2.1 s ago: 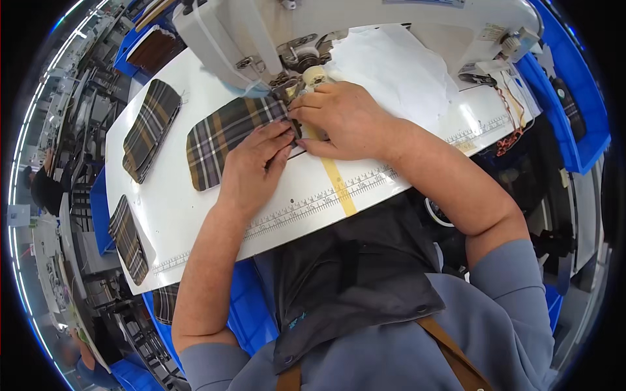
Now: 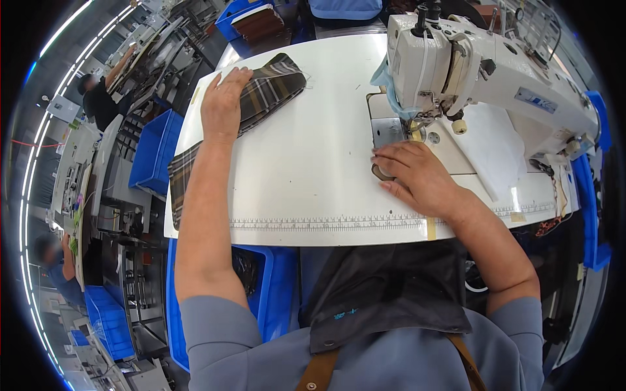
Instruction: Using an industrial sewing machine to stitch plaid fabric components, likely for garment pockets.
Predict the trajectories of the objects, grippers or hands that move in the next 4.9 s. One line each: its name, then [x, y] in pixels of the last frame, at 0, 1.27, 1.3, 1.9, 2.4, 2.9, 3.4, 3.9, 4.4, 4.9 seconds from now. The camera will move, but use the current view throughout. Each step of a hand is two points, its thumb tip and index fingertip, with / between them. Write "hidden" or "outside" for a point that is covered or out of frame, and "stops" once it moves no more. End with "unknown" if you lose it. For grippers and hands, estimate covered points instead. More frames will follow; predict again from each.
plaid fabric pocket piece: [181, 181] [181, 181] [181, 181] [181, 181] [181, 181] [181, 181] [181, 181] [188, 174] [292, 167] [387, 237]
white lining piece: [491, 149] [491, 149] [491, 149] [470, 136] [485, 141] [507, 166] [432, 238] [370, 206] [376, 212] [382, 173]
left hand: [237, 87]/[251, 72] [257, 126]/[258, 106] [267, 132]/[269, 112] [457, 225]/[458, 179] unknown
right hand: [384, 186]/[379, 163] [440, 183]/[445, 169] [458, 183]/[465, 170] [480, 138]/[494, 136] [513, 132]/[514, 132] [533, 161]/[536, 155] [467, 204]/[463, 196] [403, 189]/[396, 163] [390, 186]/[393, 178] [392, 212]/[400, 207]

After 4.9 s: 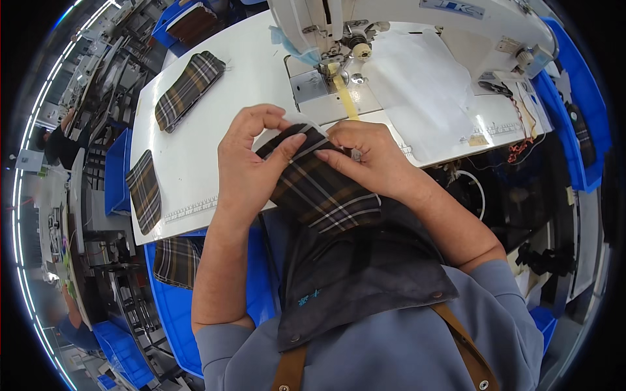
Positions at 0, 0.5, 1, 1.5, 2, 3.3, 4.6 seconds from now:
plaid fabric pocket piece: [318, 184] [324, 179] [330, 180] [323, 175] [315, 155] [307, 119] [311, 119]
white lining piece: [298, 121] [319, 131] [323, 137] hidden hidden [348, 156] hidden
left hand: [299, 137]/[283, 123] [293, 141]/[283, 141] [290, 142]/[278, 137] [293, 123]/[292, 118] [312, 92]/[305, 89] [332, 171]/[333, 157] [330, 169]/[335, 162]
right hand: [322, 158]/[331, 152] [328, 158]/[336, 151] [331, 155]/[344, 157] [329, 147]/[337, 144] [343, 117]/[334, 111] [364, 175]/[360, 158] [379, 145]/[377, 130]

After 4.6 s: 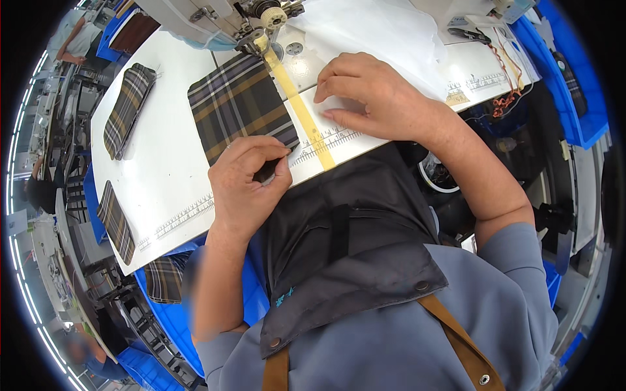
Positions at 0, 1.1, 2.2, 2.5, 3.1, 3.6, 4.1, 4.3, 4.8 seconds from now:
plaid fabric pocket piece: [242, 112] [238, 106] [199, 102] [211, 112] [208, 96] [193, 95] [242, 129] [243, 130] [228, 95]
left hand: [278, 162]/[281, 154] [282, 130]/[281, 100] [253, 80]/[254, 66] [263, 86]/[255, 64] [262, 106]/[263, 89] [251, 80]/[255, 66] [267, 90]/[257, 65] unknown
right hand: [330, 123]/[323, 107] [311, 156]/[320, 146] [282, 81]/[272, 69] [281, 86]/[271, 72] [284, 89]/[271, 71] [283, 86]/[273, 71] [283, 86]/[273, 72] [283, 88]/[274, 71] [281, 99]/[270, 68]

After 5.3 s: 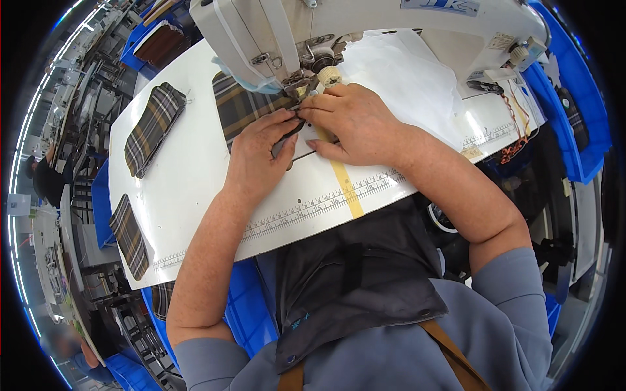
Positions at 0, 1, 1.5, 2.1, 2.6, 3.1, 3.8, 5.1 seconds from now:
plaid fabric pocket piece: [249, 109] [240, 150] [237, 135] [222, 125] [210, 135] [219, 208] [151, 124] [151, 124]
white lining piece: [403, 80] [403, 80] [403, 80] [403, 80] [403, 80] [403, 80] [401, 89] [388, 109]
left hand: [291, 139]/[294, 123] [292, 119]/[293, 107] [294, 123]/[291, 105] [291, 130]/[289, 109] [292, 145]/[266, 109] [216, 236]/[232, 212] [206, 151]/[191, 130] [388, 183]/[382, 146]
right hand: [314, 142]/[307, 116] [315, 140]/[308, 116] [318, 134]/[308, 115] [313, 144]/[306, 124] [313, 142]/[306, 123] [326, 133]/[316, 120] [408, 156]/[413, 135] [394, 78]/[401, 73]

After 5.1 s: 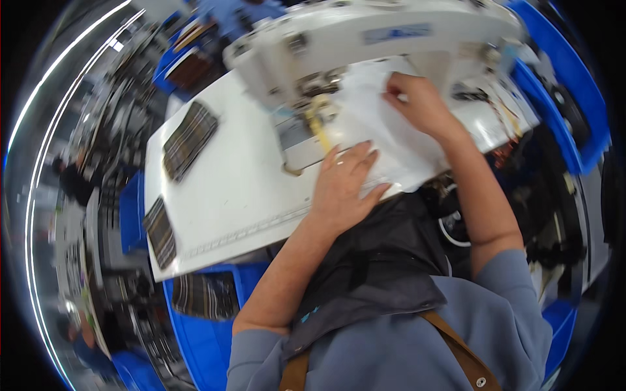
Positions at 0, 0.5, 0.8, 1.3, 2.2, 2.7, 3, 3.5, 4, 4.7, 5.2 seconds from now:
plaid fabric pocket piece: [159, 233] [159, 233] [161, 223] [212, 185] [315, 224] [313, 221] [311, 220] [311, 220] [311, 217] [297, 191] [300, 186]
white lining piece: [386, 127] [368, 199] [319, 189] [324, 194] [310, 188] [297, 184] [304, 186] [304, 188] hidden hidden hidden
left hand: [383, 186]/[375, 155] [181, 211]/[169, 209] [179, 232]/[176, 235] [243, 201]/[241, 204] [301, 196]/[295, 194] [284, 196]/[278, 196] [283, 193]/[275, 196] [284, 193]/[276, 180] [285, 183]/[284, 177] [300, 131]/[295, 129] [300, 125]/[291, 118]
right hand: [384, 99]/[390, 95] [365, 169]/[357, 145] [323, 163]/[317, 156] [315, 166]/[320, 159] [314, 207]/[316, 199] [316, 202]/[325, 198] [316, 201]/[331, 199] [316, 201]/[331, 200] [313, 196]/[327, 195] [323, 153]/[317, 149] [327, 147]/[321, 144]

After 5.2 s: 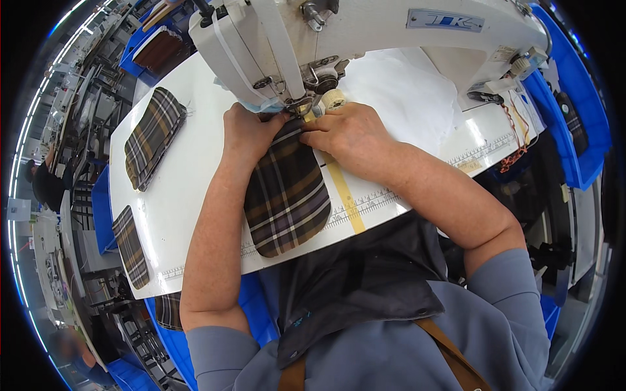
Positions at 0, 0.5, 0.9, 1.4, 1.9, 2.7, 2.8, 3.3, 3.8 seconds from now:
plaid fabric pocket piece: [287, 194] [279, 179] [279, 177] [274, 175] stops
left hand: [284, 116]/[273, 106] [307, 192]/[295, 160] [310, 221]/[311, 206] [308, 223]/[314, 217] [332, 226]/[330, 218] [330, 212]/[326, 207] [330, 211]/[326, 207] [331, 198]/[326, 169] [317, 197]/[319, 162]
right hand: [321, 146]/[312, 142] [323, 151]/[313, 139] [350, 230]/[346, 211] [346, 235]/[340, 222] [359, 227]/[351, 217] [346, 204]/[344, 200] [346, 205]/[343, 200] [351, 218]/[344, 211] [347, 222]/[344, 213]

